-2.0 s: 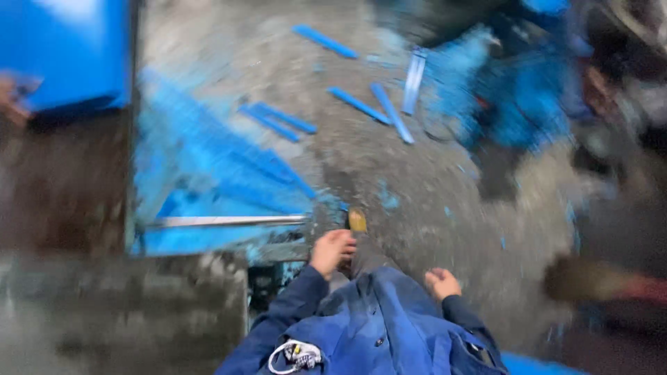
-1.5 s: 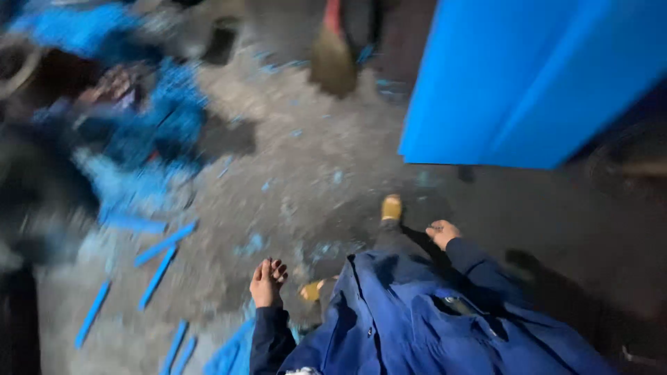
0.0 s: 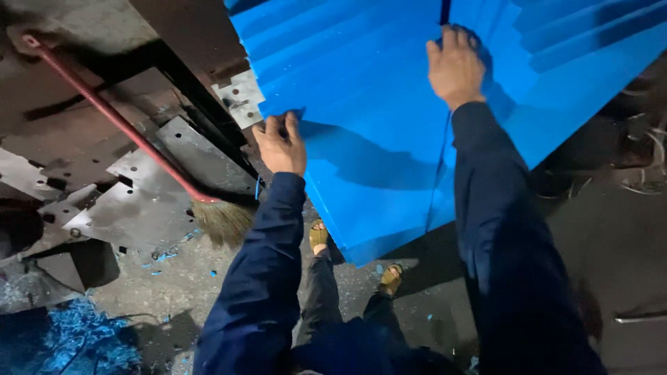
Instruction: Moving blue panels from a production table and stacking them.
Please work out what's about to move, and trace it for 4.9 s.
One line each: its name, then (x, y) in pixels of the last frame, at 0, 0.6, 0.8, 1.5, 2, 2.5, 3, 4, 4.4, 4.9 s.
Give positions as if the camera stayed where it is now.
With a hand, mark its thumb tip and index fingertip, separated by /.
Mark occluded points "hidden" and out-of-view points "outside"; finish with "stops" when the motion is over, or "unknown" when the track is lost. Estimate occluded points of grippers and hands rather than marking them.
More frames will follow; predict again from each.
large blue rectangular panel: (370, 161) (372, 174) (385, 195) outside outside outside outside outside outside outside
left hand: (289, 115)/(283, 121) (290, 132)/(286, 133) (297, 161)/(294, 163) outside outside outside outside outside outside outside
right hand: (430, 46)/(445, 30) (433, 52)/(449, 41) (448, 72)/(458, 75) outside outside (395, 332)/(394, 322) (404, 346)/(402, 346) outside outside outside

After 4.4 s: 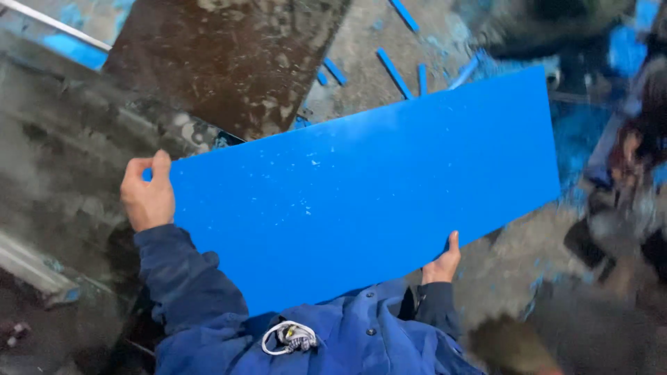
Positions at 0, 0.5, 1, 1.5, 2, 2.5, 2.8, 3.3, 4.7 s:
large blue rectangular panel: (365, 190) (317, 117) (322, 53) outside outside (214, 27) stops
left hand: (167, 157)/(162, 166) (147, 238)/(149, 251) (192, 178)/(198, 197) (209, 112)/(195, 122) (226, 130)/(212, 134) (262, 328)/(261, 328) (234, 342)/(234, 341) (146, 341)/(150, 344) (43, 291)/(40, 307)
right hand: (457, 234)/(446, 221) (407, 89)/(400, 93) (389, 63)/(380, 72) outside/(369, 6) outside (294, 165)/(298, 156) (222, 199)/(220, 184) (203, 207)/(191, 177) (202, 200)/(186, 176)

